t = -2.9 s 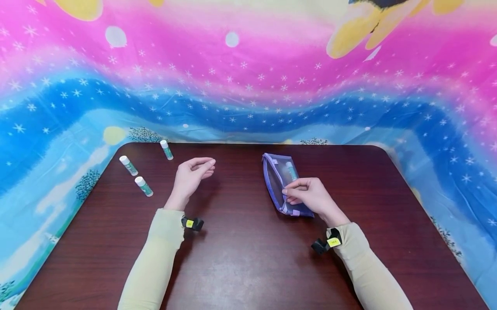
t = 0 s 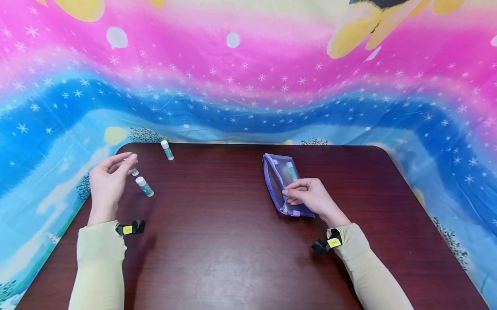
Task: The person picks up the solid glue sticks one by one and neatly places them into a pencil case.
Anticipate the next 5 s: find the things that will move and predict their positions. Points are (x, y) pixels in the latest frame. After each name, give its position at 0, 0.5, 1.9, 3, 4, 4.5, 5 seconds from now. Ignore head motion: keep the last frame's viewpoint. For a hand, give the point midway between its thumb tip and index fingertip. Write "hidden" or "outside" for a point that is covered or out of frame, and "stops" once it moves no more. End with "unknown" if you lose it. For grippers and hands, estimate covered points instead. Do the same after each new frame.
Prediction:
white and green glue stick: (144, 186) (144, 186) (144, 186) (150, 186) (160, 182) (169, 181) (179, 176)
left hand: (135, 155) (130, 163) (145, 185) (151, 188) (161, 184) (171, 183) (182, 178)

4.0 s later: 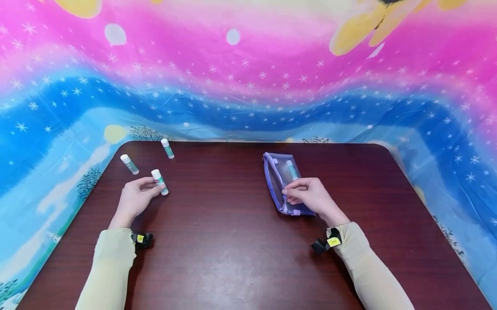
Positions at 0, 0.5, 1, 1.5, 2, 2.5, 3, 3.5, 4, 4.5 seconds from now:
white and green glue stick: (160, 182) (169, 180) (180, 176) (194, 172) (208, 172) (224, 174) (236, 174) (248, 175) (254, 175) (257, 175)
left hand: (162, 183) (172, 182) (182, 177) (196, 173) (210, 173) (226, 175) (239, 175) (250, 176) (257, 175) (259, 175)

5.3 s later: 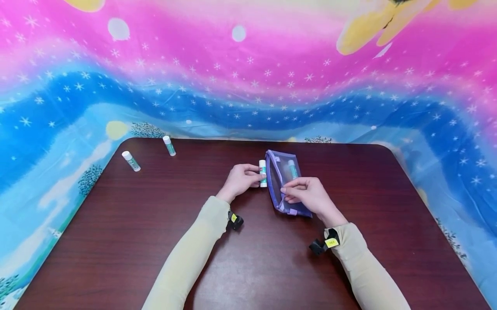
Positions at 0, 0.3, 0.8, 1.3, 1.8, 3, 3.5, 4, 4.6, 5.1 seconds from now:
white and green glue stick: (263, 174) (266, 174) (268, 176) (284, 172) stops
left hand: (266, 173) (268, 174) (271, 176) (272, 175) (268, 171) (237, 160) (211, 153) (188, 149) (173, 151) (168, 148)

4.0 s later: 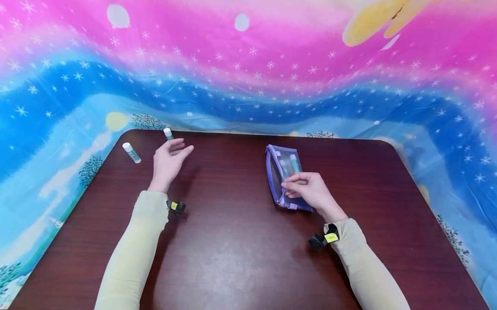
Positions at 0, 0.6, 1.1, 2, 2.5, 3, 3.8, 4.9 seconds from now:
white and green glue stick: (169, 135) (169, 135) (169, 135) (169, 135) (171, 138) (174, 141) (179, 142) (192, 143)
left hand: (189, 142) (173, 144) (169, 141) (166, 136) (171, 139) (175, 142) (181, 143) (195, 144)

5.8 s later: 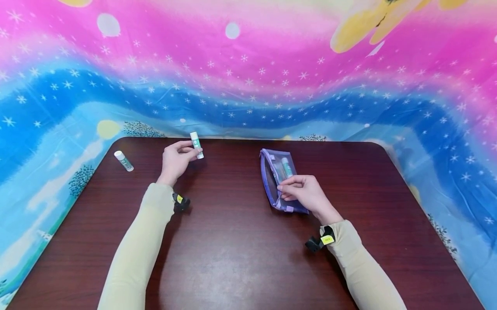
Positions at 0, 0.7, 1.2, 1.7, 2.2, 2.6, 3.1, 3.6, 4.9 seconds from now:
white and green glue stick: (197, 146) (210, 145) (218, 146) (225, 150) (233, 152) (239, 154) (242, 156) (247, 158) (257, 168)
left hand: (200, 146) (212, 145) (220, 147) (228, 150) (235, 153) (241, 154) (245, 157) (249, 159) (260, 169)

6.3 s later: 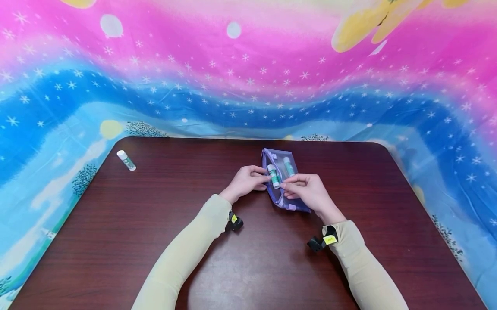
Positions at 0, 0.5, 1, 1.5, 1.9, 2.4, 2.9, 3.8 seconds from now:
left hand: (272, 175) (268, 171) (260, 167) (255, 164) (249, 161) (237, 157) (227, 156) (191, 150)

